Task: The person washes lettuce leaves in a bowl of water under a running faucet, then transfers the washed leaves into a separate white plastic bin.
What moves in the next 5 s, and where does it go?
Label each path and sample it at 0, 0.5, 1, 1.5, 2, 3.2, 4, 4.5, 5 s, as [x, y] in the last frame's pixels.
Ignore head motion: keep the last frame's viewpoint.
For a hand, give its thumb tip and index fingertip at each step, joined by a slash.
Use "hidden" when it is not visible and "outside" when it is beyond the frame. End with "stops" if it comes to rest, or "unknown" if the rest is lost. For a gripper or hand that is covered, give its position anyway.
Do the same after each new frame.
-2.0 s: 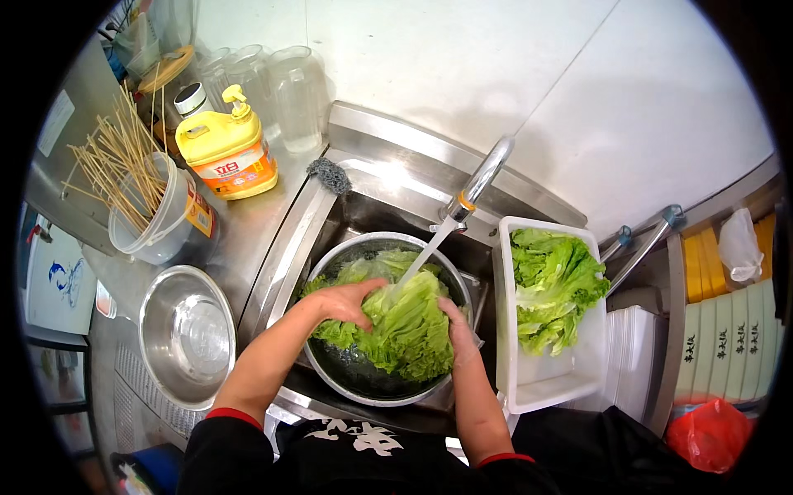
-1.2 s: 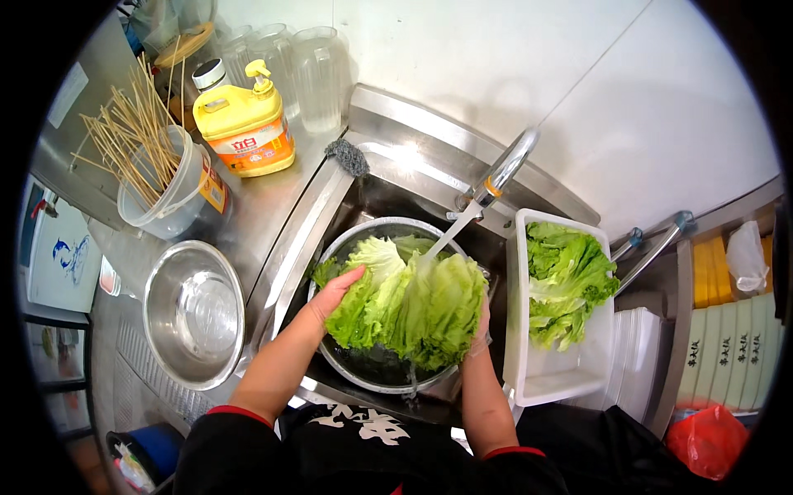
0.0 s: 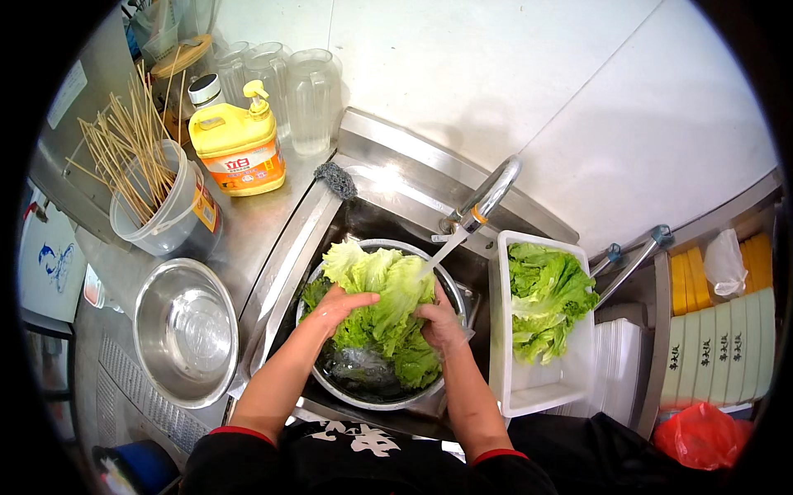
left hand: [377, 300]/[369, 283] [371, 296]/[368, 267] [370, 292]/[368, 262] [376, 311]/[368, 275] [380, 313]/[360, 256] [372, 287]/[377, 246] [387, 323]/[392, 286] [421, 247]/[391, 251] [432, 239]/[412, 252]
right hand: [413, 306]/[418, 270] [413, 292]/[411, 269] [432, 287]/[412, 281] [403, 312]/[401, 287] [407, 299]/[393, 291] [412, 311]/[397, 291] [401, 314]/[424, 256] [436, 266]/[412, 263] [455, 255]/[432, 249]

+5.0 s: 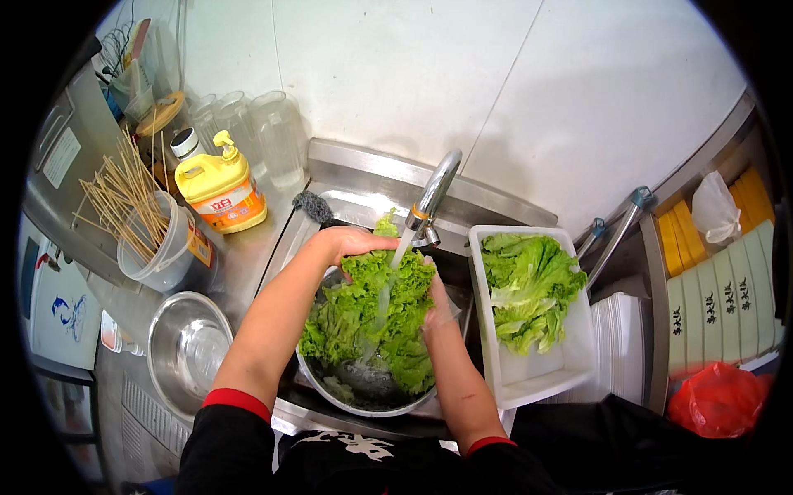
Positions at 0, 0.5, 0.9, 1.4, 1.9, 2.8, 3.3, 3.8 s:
large bunch of green lettuce leaves: [375, 297] [363, 295] [372, 306] [365, 306] [368, 311] [367, 305] [390, 323] [360, 321]
left hand: [401, 245]/[389, 261] [382, 257]/[375, 254] [378, 310]/[380, 234] [364, 292]/[384, 236] [369, 303]/[395, 248] [357, 306]/[368, 249] [380, 317]/[365, 270] [344, 297]/[373, 287]
right hand: [429, 257]/[406, 255] [419, 264]/[394, 259] [415, 275]/[394, 267] [411, 291]/[392, 285] [414, 300]/[397, 294] [414, 295]/[393, 291] [422, 304]/[402, 298] [396, 294]/[407, 268]

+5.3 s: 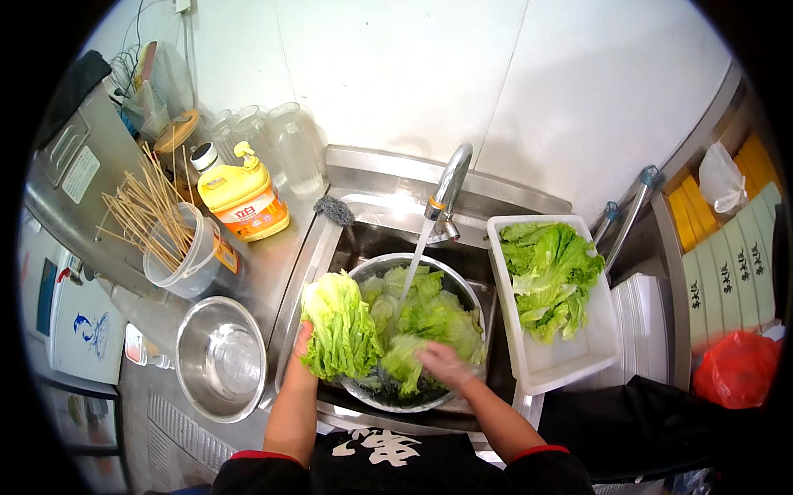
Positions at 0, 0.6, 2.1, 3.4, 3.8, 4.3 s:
large bunch of green lettuce leaves: [338, 327] [379, 320] [388, 337] [552, 338] stops
left hand: [303, 322]/[336, 301] [344, 324]/[373, 313] [364, 343]/[384, 322] [518, 339]/[528, 317] [503, 346]/[519, 321] [498, 338]/[516, 319]
right hand: [417, 355]/[414, 353] [394, 329]/[421, 284] [397, 355]/[425, 304] [554, 339]/[573, 325] [528, 327]/[532, 332] [542, 318]/[547, 320]

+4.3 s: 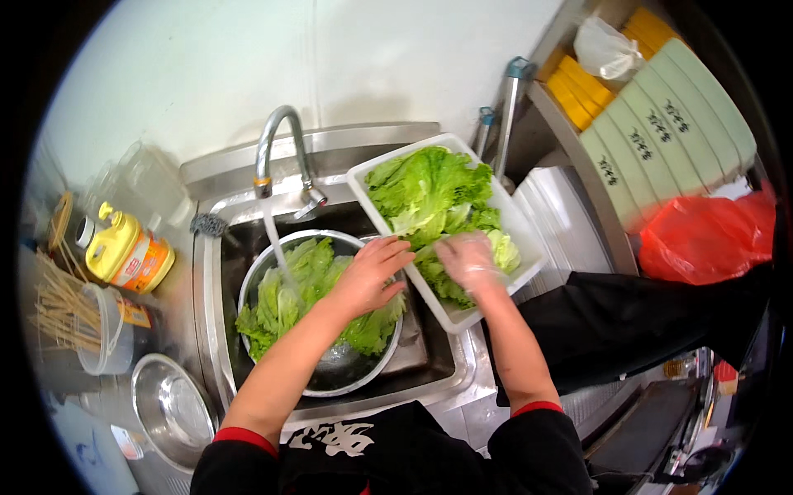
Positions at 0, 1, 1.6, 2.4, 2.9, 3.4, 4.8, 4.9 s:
small bunch of green lettuce leaves: hidden [301, 319] [300, 323] [302, 337] [333, 318] [311, 302] [303, 301] [305, 296]
left hand: [399, 286]/[408, 262] [293, 348]/[288, 327] [285, 325]/[269, 312] [305, 341]/[293, 319] [286, 312]/[289, 287] [297, 295]/[286, 277] [260, 296]/[270, 283] [256, 293]/[269, 279]
right hand: [441, 249]/[449, 249] [343, 353]/[340, 326] [311, 307]/[328, 291] [305, 340]/[306, 307] [353, 288]/[329, 282] [336, 262]/[310, 269] [338, 266]/[312, 268] [333, 270]/[311, 271]

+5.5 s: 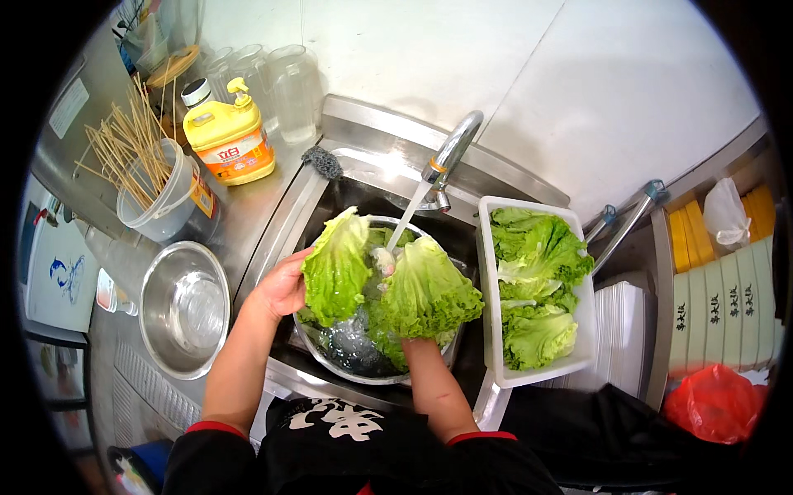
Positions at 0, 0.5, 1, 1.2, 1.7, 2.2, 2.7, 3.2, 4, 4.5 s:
small bunch of green lettuce leaves: [426, 290] [422, 273] [417, 256] [418, 251] [421, 245] [415, 251] [432, 256] [433, 259] [413, 253] [379, 254]
left hand: [317, 254]/[339, 252] [397, 304]/[403, 273] [382, 273]/[382, 264] [381, 269]/[378, 262] [379, 266]/[378, 260] [386, 269]/[381, 267] [396, 281]/[395, 276] [332, 332]/[340, 320] [333, 312]/[331, 304] [380, 255]/[379, 224]

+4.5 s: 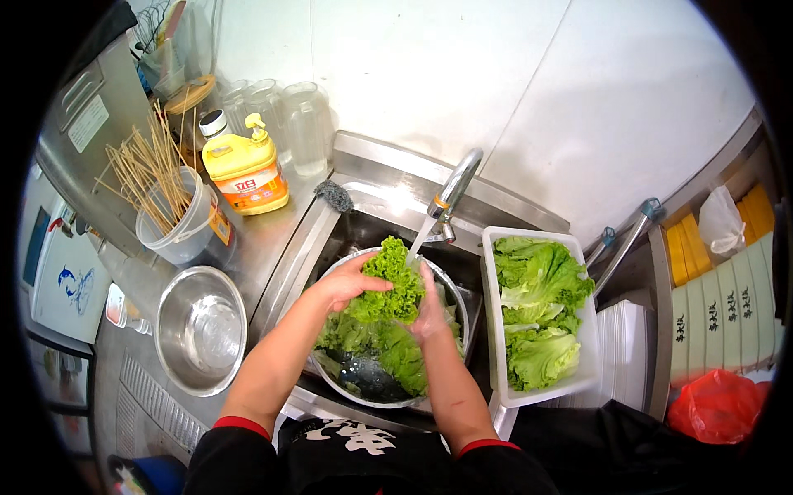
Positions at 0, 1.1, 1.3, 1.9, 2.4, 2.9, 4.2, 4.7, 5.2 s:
small bunch of green lettuce leaves: [390, 283] [407, 302] [410, 304] [403, 311] [385, 318] [413, 301] [379, 311] [429, 309] [557, 350]
left hand: [392, 284]/[391, 255] [347, 298]/[365, 269] [367, 278]/[375, 274] [372, 312]/[389, 314] [374, 300]/[378, 290] [389, 303]/[391, 273] [370, 304]/[360, 285] [408, 302]/[412, 280] [474, 380]/[498, 339]
right hand: [422, 262]/[393, 264] [463, 300]/[444, 285] [431, 299]/[418, 297] [412, 327]/[404, 318] [425, 318]/[437, 304] [426, 306]/[422, 287] [386, 305]/[390, 290] [429, 315]/[455, 283] [579, 356]/[577, 346]

